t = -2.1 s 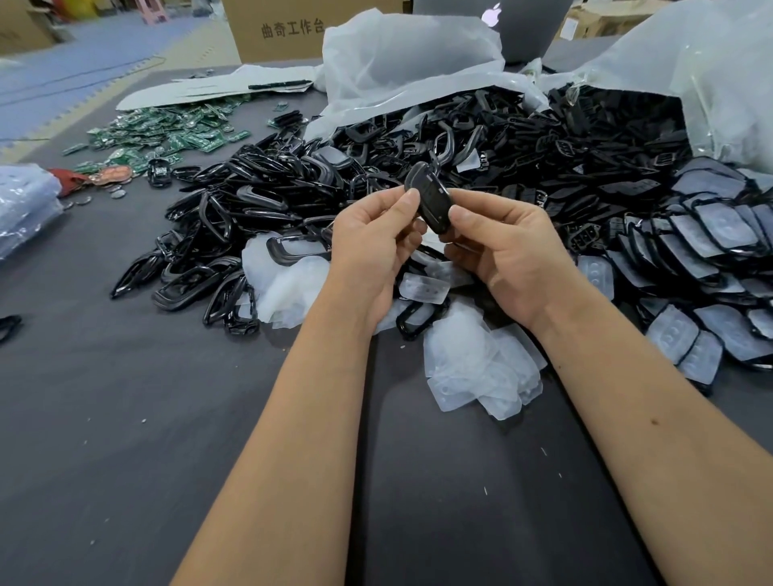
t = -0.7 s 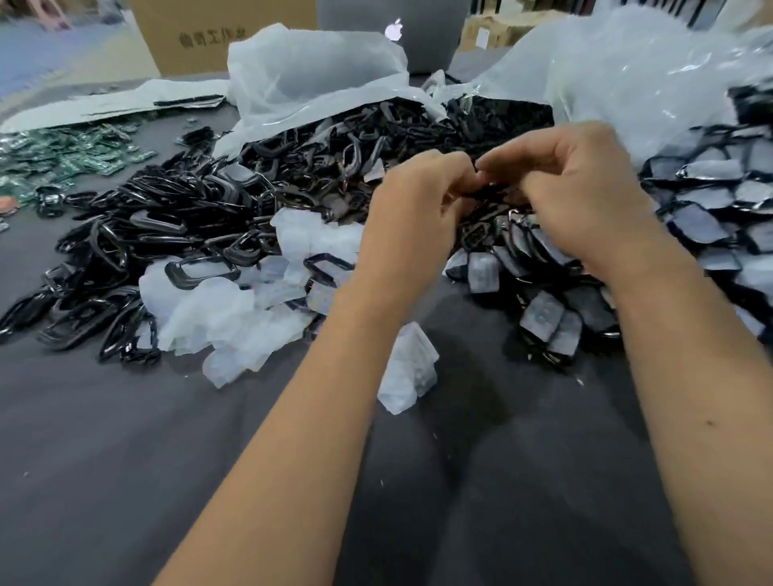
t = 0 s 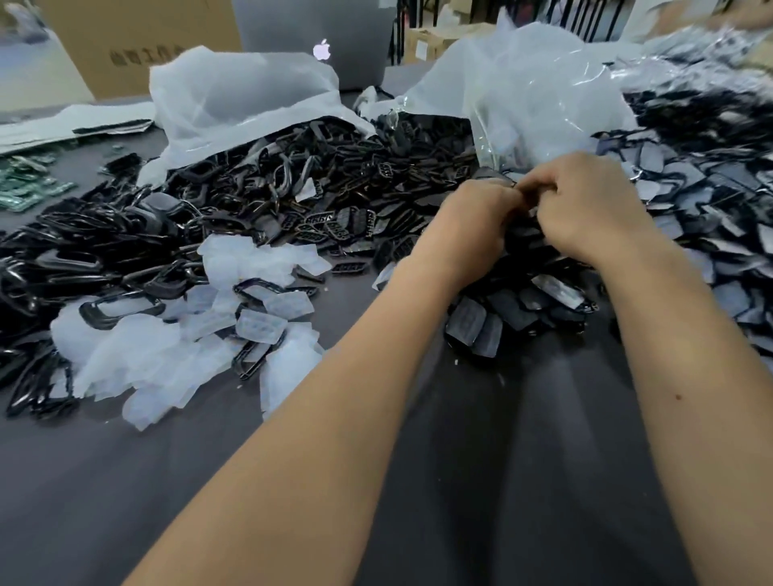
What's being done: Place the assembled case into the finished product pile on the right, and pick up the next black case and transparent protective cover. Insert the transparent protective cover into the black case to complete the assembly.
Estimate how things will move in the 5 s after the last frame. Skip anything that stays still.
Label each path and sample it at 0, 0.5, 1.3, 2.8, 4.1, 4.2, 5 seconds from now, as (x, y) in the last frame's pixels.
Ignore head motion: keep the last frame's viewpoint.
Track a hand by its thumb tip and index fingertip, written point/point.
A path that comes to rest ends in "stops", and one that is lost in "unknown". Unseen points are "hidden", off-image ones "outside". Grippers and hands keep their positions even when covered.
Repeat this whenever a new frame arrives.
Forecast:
black key fob case frame: hidden hidden hidden (209, 260) (238, 244) (253, 247) (258, 250)
black button insert: hidden hidden (327, 212) (298, 233) (265, 243) (264, 248) (267, 253)
left hand: (498, 220)/(515, 220) (389, 208)/(409, 203) (233, 211)/(223, 217) (194, 239)/(199, 254) (212, 240)/(231, 238) (231, 247)/(248, 237) (262, 250)/(281, 246)
right hand: (552, 194)/(510, 190) (460, 175)/(426, 171) (323, 211)/(321, 197) (284, 238)/(300, 231) (280, 240)/(279, 237) stops

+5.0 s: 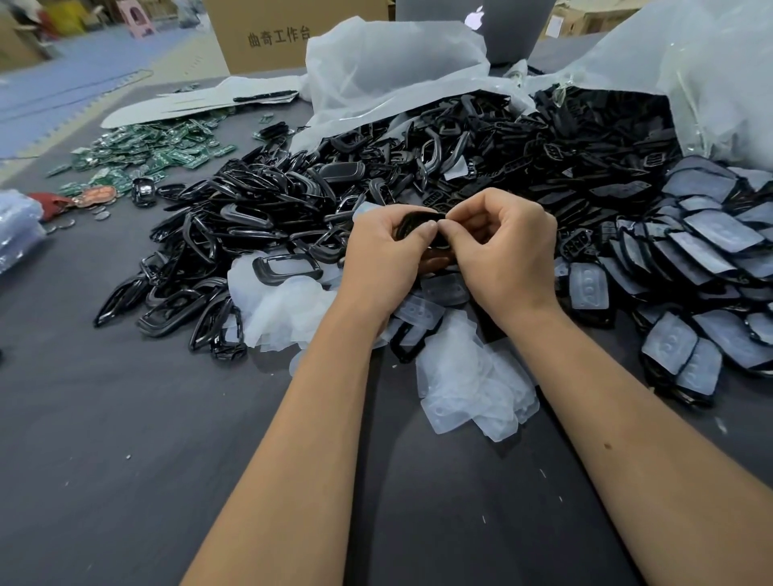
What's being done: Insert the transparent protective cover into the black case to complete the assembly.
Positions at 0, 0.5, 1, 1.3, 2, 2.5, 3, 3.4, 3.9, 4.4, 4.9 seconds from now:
black key fob case frame: (422, 227) (421, 225) (441, 218) (436, 221) (439, 219) (438, 218) (434, 222) (381, 205) (380, 202) (419, 219) (427, 223)
black button insert: (430, 231) (428, 230) (438, 224) (433, 227) (439, 219) (438, 222) (435, 223) (384, 205) (382, 202) (423, 219) hidden
translucent protective cover: (419, 312) (419, 312) (419, 312) (419, 312) (419, 312) (419, 312) (419, 312) (434, 287) (452, 256) (477, 216) (436, 222)
left hand: (426, 227)/(446, 225) (420, 226)/(433, 233) (416, 220)/(435, 211) (419, 223)/(428, 225) (425, 210)/(437, 229) (427, 230)/(428, 229) (423, 237)/(423, 218) (374, 218)/(369, 196) (369, 215)/(367, 193) (405, 232)/(406, 209) (410, 235)/(421, 213)
right hand: (445, 219)/(449, 221) (441, 218)/(469, 212) (443, 224)/(453, 222) (437, 223)/(447, 221) (446, 210)/(463, 204) (440, 217)/(460, 212) (440, 225)/(451, 194) (383, 322)/(412, 294) (434, 227)/(461, 239) (498, 173)/(491, 216) (449, 213)/(457, 214)

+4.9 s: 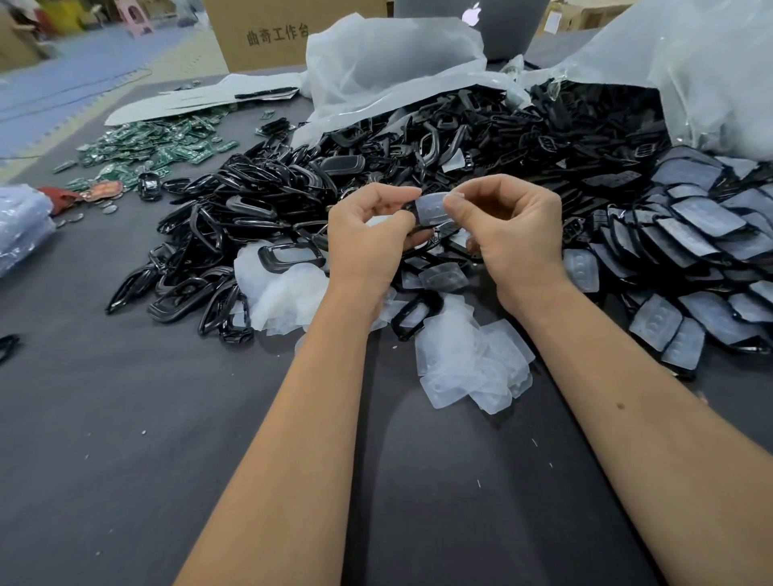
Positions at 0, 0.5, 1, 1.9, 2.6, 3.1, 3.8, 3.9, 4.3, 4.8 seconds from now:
black key fob case frame: (425, 211) (425, 218) (428, 222) (432, 218) (436, 221) (430, 222) (433, 219) stops
left hand: (408, 223)/(419, 202) (402, 230)/(426, 208) (418, 228)/(423, 207) (433, 221)/(431, 210) (429, 211)/(427, 205) (392, 183)/(423, 210) (410, 217)/(426, 210) (419, 222)/(424, 210) (437, 215)/(425, 220) (425, 215)/(410, 208)
right hand: (446, 200)/(453, 202) (442, 202)/(452, 211) (439, 211)/(448, 217) (448, 199)/(458, 211) (445, 202)/(458, 213) (448, 200)/(463, 213) (450, 200)/(464, 210) stops

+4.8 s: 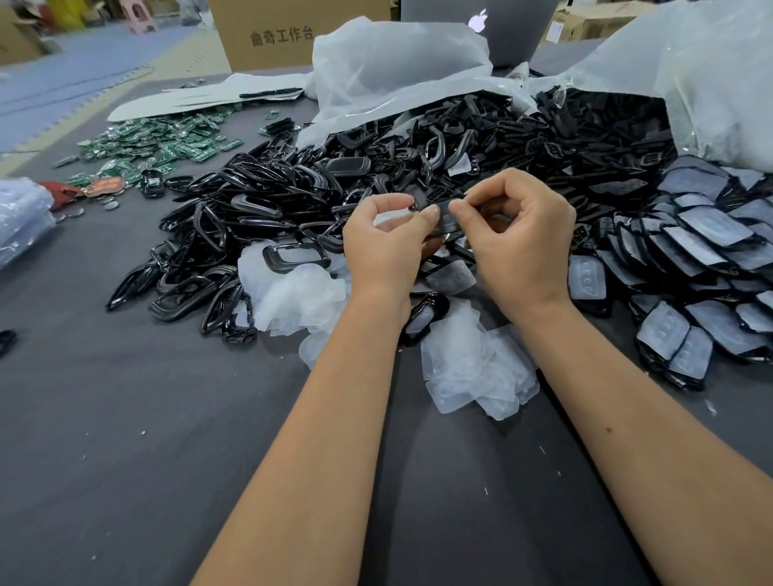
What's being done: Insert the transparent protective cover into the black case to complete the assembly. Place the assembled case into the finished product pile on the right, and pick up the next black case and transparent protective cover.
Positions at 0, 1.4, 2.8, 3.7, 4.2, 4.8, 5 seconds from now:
black key fob case frame: (444, 219) (455, 220) (430, 222) (425, 201) (424, 210) (432, 213) (438, 207)
black button insert: hidden (455, 220) hidden (427, 201) (427, 209) (434, 212) (440, 206)
left hand: (432, 218)/(417, 211) (440, 221)/(436, 215) (423, 229)/(416, 220) (410, 202)/(413, 202) (405, 212)/(415, 213) (415, 210)/(425, 209) (423, 205)/(426, 204)
right hand: (459, 200)/(471, 208) (462, 213)/(458, 206) (452, 220)/(436, 207) (439, 230)/(436, 207) (437, 240)/(440, 202) (446, 232)/(448, 193) (461, 222)/(458, 186)

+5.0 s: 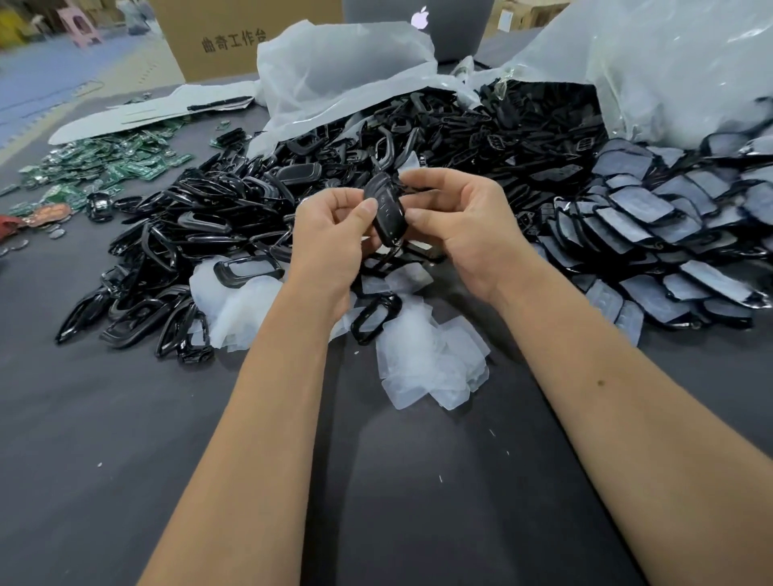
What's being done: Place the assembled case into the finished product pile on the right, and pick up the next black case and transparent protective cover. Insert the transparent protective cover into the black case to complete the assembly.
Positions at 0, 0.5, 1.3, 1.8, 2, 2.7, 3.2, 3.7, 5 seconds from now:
black key fob case frame: (385, 209) (668, 158) hidden hidden hidden hidden hidden hidden hidden
black key fob case frame: hidden (386, 251) (386, 251) (386, 251) (395, 243) (362, 242) (353, 227) (356, 228) (364, 228)
black button insert: hidden hidden hidden hidden (430, 190) (393, 218) (390, 218) (372, 222) (370, 225)
left hand: (370, 208)/(374, 207) (624, 172)/(658, 154) (440, 221)/(443, 230) (369, 199)/(379, 200) (401, 248)/(388, 231) (339, 233)/(347, 234) (343, 224)/(351, 210) (345, 242)/(355, 217) (340, 240)/(359, 219)
right hand: (409, 221)/(403, 187) (691, 179)/(630, 155) (480, 218)/(449, 209) (445, 205)/(428, 192) (434, 188)/(423, 183) (404, 213)/(403, 198) (388, 229)/(395, 210) (382, 230)/(384, 217) (384, 225)/(390, 218)

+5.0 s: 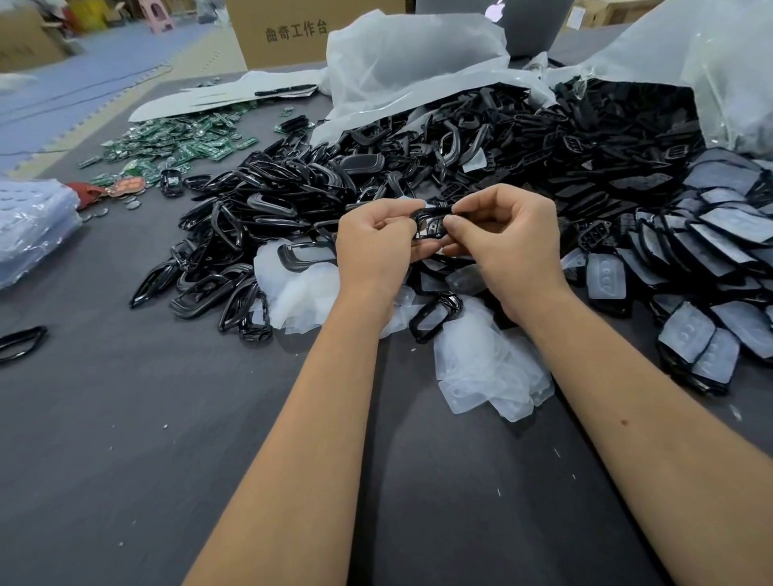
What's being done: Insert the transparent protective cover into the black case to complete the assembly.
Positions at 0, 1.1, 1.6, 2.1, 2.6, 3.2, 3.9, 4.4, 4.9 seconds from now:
black key fob case frame: (430, 224) (438, 214) (430, 217) (353, 170) (373, 175) (403, 208) (422, 211) (429, 222) (436, 219)
black button insert: (434, 221) (441, 218) (435, 219) (358, 169) (377, 175) (412, 205) hidden hidden hidden
left hand: (401, 233)/(422, 214) (424, 226)/(428, 207) (422, 222)/(420, 211) (348, 184)/(341, 165) (368, 187)/(361, 170) (398, 220)/(402, 198) (419, 219)/(424, 198) (402, 192)/(435, 203) (426, 227)/(438, 202)
right hand: (448, 222)/(455, 215) (442, 220)/(461, 222) (442, 224)/(449, 219) (376, 293)/(395, 279) (437, 215)/(435, 213) (454, 196)/(432, 201) (451, 204)/(462, 203) (442, 208)/(462, 213) (449, 203)/(468, 212)

